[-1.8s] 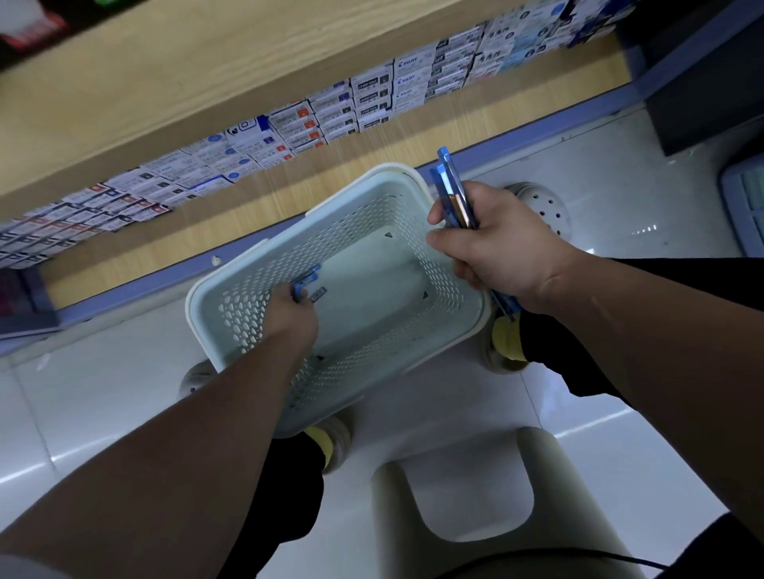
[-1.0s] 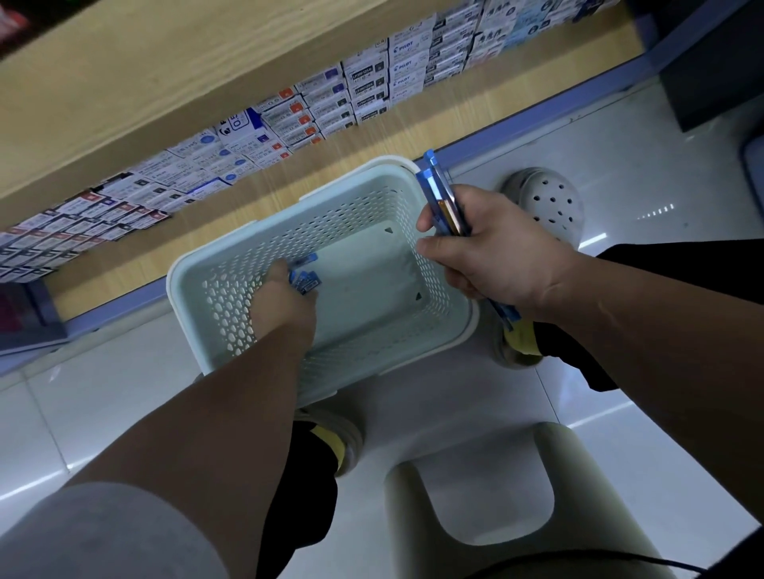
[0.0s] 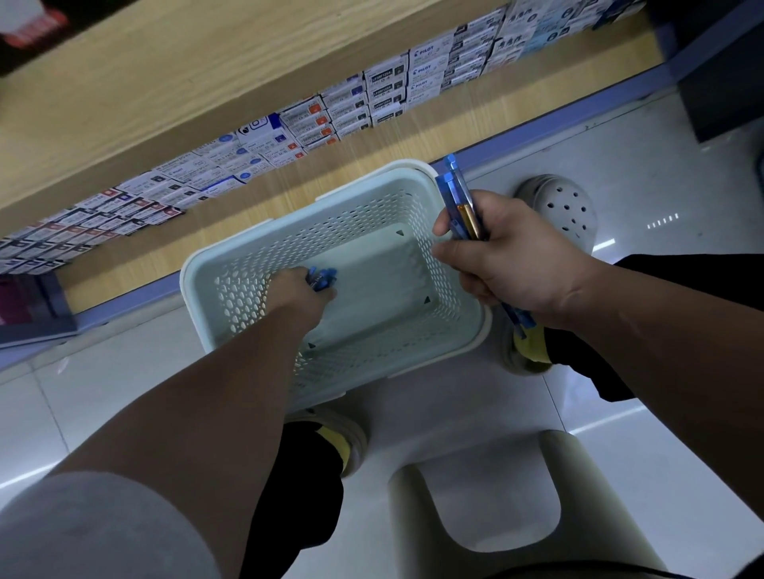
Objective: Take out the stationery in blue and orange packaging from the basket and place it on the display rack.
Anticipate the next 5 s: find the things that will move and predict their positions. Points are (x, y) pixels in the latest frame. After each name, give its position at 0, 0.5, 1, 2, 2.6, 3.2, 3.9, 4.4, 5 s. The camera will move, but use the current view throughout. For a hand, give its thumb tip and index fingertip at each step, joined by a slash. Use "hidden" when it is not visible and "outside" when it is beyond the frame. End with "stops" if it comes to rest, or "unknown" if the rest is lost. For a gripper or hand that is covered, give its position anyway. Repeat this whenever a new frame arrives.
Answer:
small bunch of blue lead cases: (320, 278) (337, 266) (327, 240) hidden hidden hidden hidden hidden hidden
left hand: (335, 290)/(316, 292) (355, 268)/(345, 265) (380, 235)/(350, 238) unknown
right hand: (437, 244)/(441, 234) (434, 246)/(433, 234) (389, 252)/(409, 237) unknown

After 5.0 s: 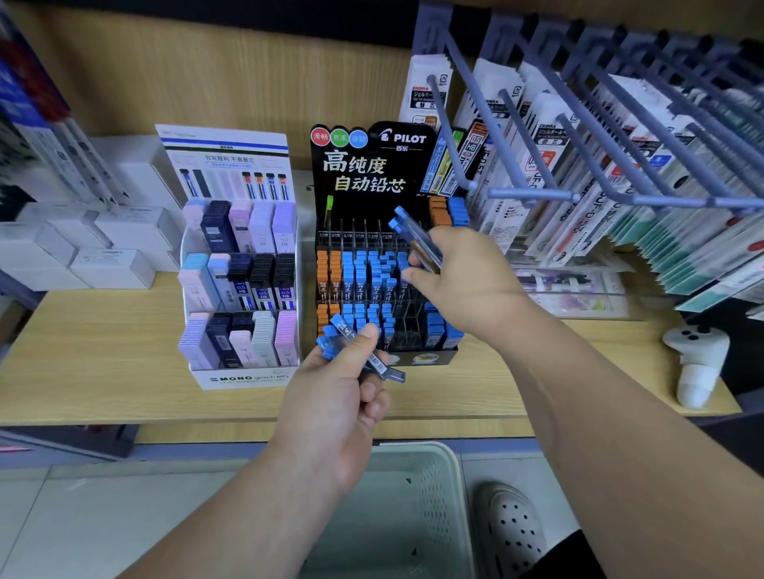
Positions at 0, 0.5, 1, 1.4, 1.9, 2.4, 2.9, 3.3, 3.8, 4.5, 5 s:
bunch of blue and orange lead cases: (423, 246) (419, 279) (415, 274) (427, 271) (429, 282) (455, 303) (471, 254) (458, 258) (428, 269) (428, 271) (441, 309)
small bunch of blue lead cases: (357, 347) (357, 347) (355, 348) (357, 346) (355, 343) (390, 344) (382, 359) (361, 354) (351, 354) (354, 350) (374, 343)
blue-capped lead case: hidden hidden hidden hidden hidden (415, 320) (422, 277) (416, 288) (409, 305) hidden hidden
left hand: (378, 330)/(372, 340) (379, 330)/(374, 338) (375, 331)/(367, 340) (376, 330)/(370, 337) (379, 324)/(370, 334) (432, 335)/(411, 343) (393, 352)/(404, 346) (377, 333)/(374, 338) (368, 334)/(363, 341) (370, 333)/(368, 339) (400, 343)/(400, 345)
right hand: (405, 265)/(420, 263) (392, 292)/(391, 282) (387, 286)/(385, 270) (398, 280)/(392, 258) (402, 295)/(397, 287) (413, 300)/(424, 304) (435, 253)/(438, 254) (427, 262)/(427, 264) (409, 290)/(419, 287) (412, 290)/(422, 288) (402, 320)/(409, 319)

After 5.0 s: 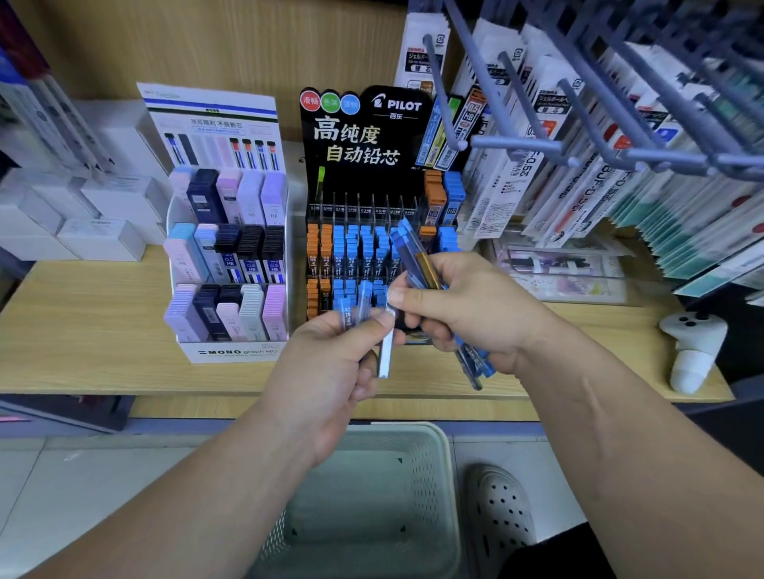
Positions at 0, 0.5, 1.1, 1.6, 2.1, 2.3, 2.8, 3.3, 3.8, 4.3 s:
bunch of blue and orange lead cases: (431, 284) (404, 267) (407, 265) (402, 259) (430, 274) (429, 275) (438, 241) (416, 260) (435, 272) (454, 256)
small bunch of blue lead cases: (362, 318) (327, 314) (324, 313) (318, 311) (343, 314) (343, 313) (333, 340) (335, 339) (342, 320) hidden
blue-capped lead case: (387, 340) (390, 306) hidden hidden hidden hidden hidden hidden hidden hidden
blue-capped lead case: hidden (348, 324) (344, 321) (338, 317) (372, 323) (376, 328) (403, 284) (394, 294) hidden hidden
blue-capped lead case: hidden hidden hidden hidden hidden hidden hidden hidden (374, 315) (394, 301)
left hand: (389, 318)/(389, 320) (343, 306)/(344, 307) (341, 303)/(343, 305) (335, 299)/(336, 302) (381, 308)/(375, 307) (390, 320)/(374, 313) (346, 311)/(365, 315) (348, 309)/(367, 315) (380, 328)/(382, 312) (365, 307)/(374, 317)
right hand: (391, 295)/(398, 294) (393, 285)/(398, 286) (396, 281)/(410, 287) (399, 279)/(416, 284) (382, 277)/(403, 286) (386, 286)/(402, 292) (410, 255)/(415, 264) (400, 274)/(406, 276) (391, 277)/(404, 284) (412, 269)/(422, 273)

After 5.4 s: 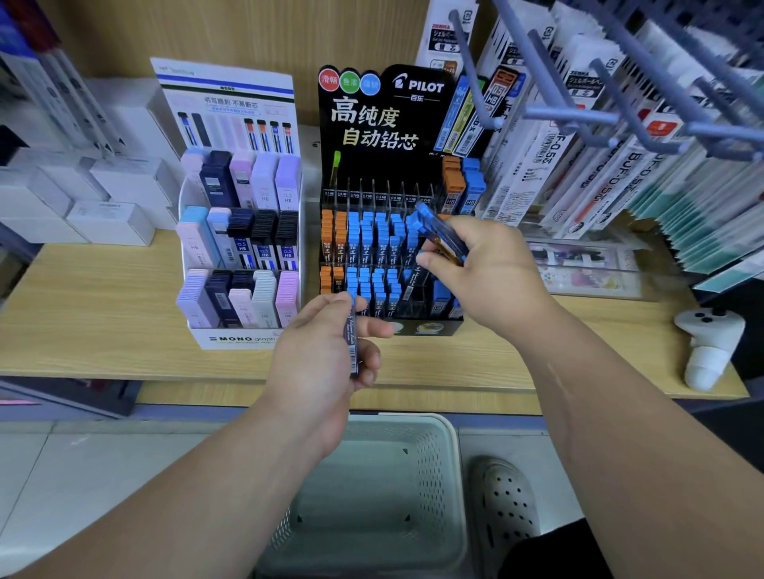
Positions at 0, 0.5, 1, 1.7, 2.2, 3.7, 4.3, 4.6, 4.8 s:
bunch of blue and orange lead cases: (446, 238) (437, 247) (423, 253) (478, 250) (544, 295) (547, 291) (534, 289) (535, 284) (540, 293)
blue-capped lead case: (352, 338) (354, 337) (359, 339) (406, 323) (421, 303) hidden hidden hidden hidden
blue-capped lead case: hidden hidden hidden hidden hidden (517, 339) (504, 309) (502, 300) (470, 286)
left hand: (345, 296)/(366, 302) (348, 303)/(368, 301) (358, 305)/(377, 307) (398, 300)/(399, 292) (421, 281)/(419, 284) (476, 280)/(469, 293) (501, 340)/(493, 338) (494, 325)/(486, 328) (460, 310)/(458, 317)
right hand: (422, 249)/(432, 253) (414, 259)/(429, 259) (408, 280)/(433, 275) (448, 275)/(483, 276) (493, 262)/(507, 273) (534, 224)/(534, 249) (528, 228)/(516, 243) (531, 227)/(517, 239) (513, 240)/(513, 250)

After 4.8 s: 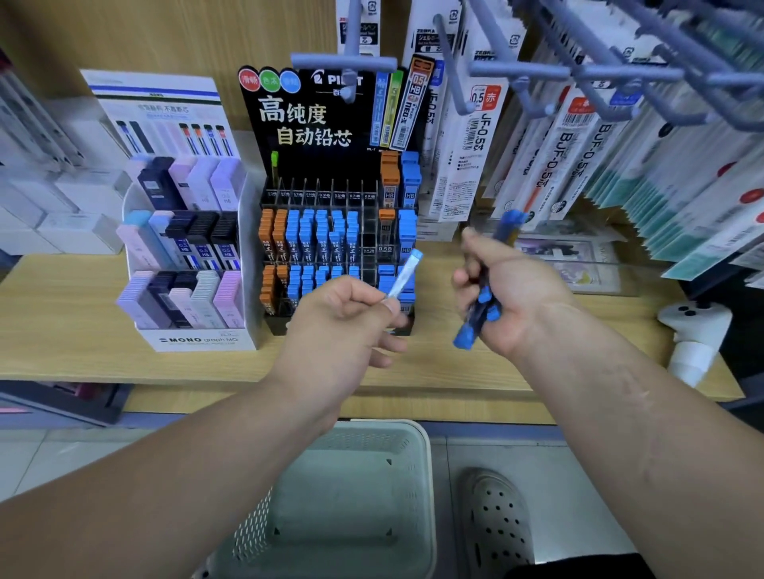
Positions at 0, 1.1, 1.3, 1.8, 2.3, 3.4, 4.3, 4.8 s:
bunch of blue and orange lead cases: (486, 284) (444, 313) (466, 300) (475, 306) (452, 323) (414, 330) (487, 306) (490, 311)
blue-capped lead case: (402, 277) (337, 295) (347, 304) (350, 292) (350, 297) hidden hidden hidden
wide blue-capped lead case: hidden hidden hidden hidden (430, 271) (344, 271) (372, 236) (388, 257)
left hand: (394, 302)/(391, 309) (325, 271)/(321, 260) (347, 288)/(345, 286) (350, 272)/(349, 270) (350, 294)/(353, 287) (315, 239)/(322, 248) (360, 214)/(358, 213) (385, 242)/(388, 241)
right hand: (453, 230)/(457, 241) (391, 289)/(406, 290) (419, 275)/(437, 278) (426, 280)/(437, 282) (400, 305)/(419, 306) (362, 320)/(377, 327) (441, 280)/(450, 286) (445, 285)/(451, 292)

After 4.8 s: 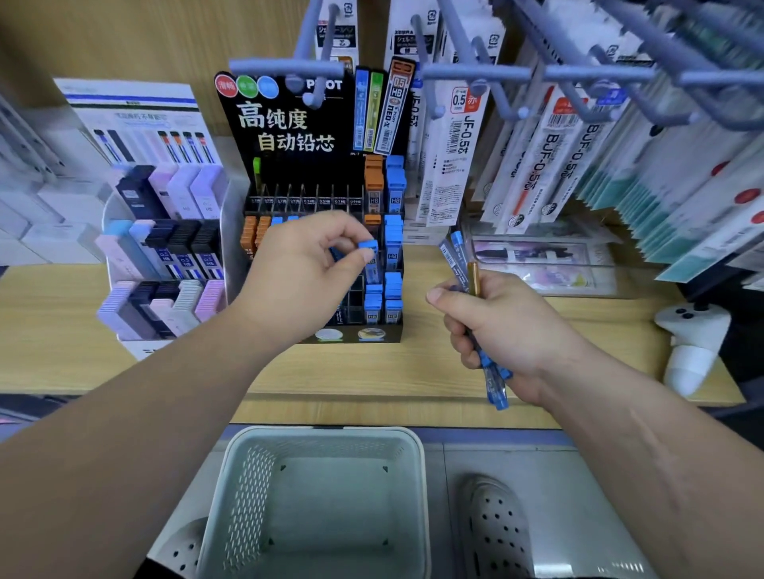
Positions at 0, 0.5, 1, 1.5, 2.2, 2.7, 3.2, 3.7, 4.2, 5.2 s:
bunch of blue and orange lead cases: (476, 318) (468, 326) (466, 328) (441, 343) (407, 320) (415, 315) (430, 315) (438, 320) (435, 322) (433, 352)
wide blue-capped lead case: (371, 264) (374, 269) (373, 286) hidden hidden hidden hidden hidden hidden hidden
blue-capped lead case: hidden hidden hidden (403, 291) (341, 298) (297, 313) (323, 304) (337, 308) (334, 309) (333, 301)
blue-capped lead case: hidden hidden hidden hidden (384, 257) (397, 256) (413, 255) (419, 258) (413, 262) (335, 224)
left hand: (367, 249)/(371, 248) (376, 251)/(379, 246) (372, 267)/(370, 257) (393, 269)/(389, 261) (345, 332)/(372, 259) (305, 284)/(303, 275) (329, 291)/(324, 294) (347, 304)/(343, 290) (347, 308)/(347, 287) (312, 186)/(311, 180)
right hand: (430, 292)/(436, 299) (418, 298)/(428, 304) (416, 304)/(425, 309) (376, 322)/(378, 327) (355, 286)/(361, 300) (368, 283)/(362, 294) (382, 283)/(375, 293) (388, 287)/(382, 296) (382, 290)/(380, 299) (361, 313)/(347, 327)

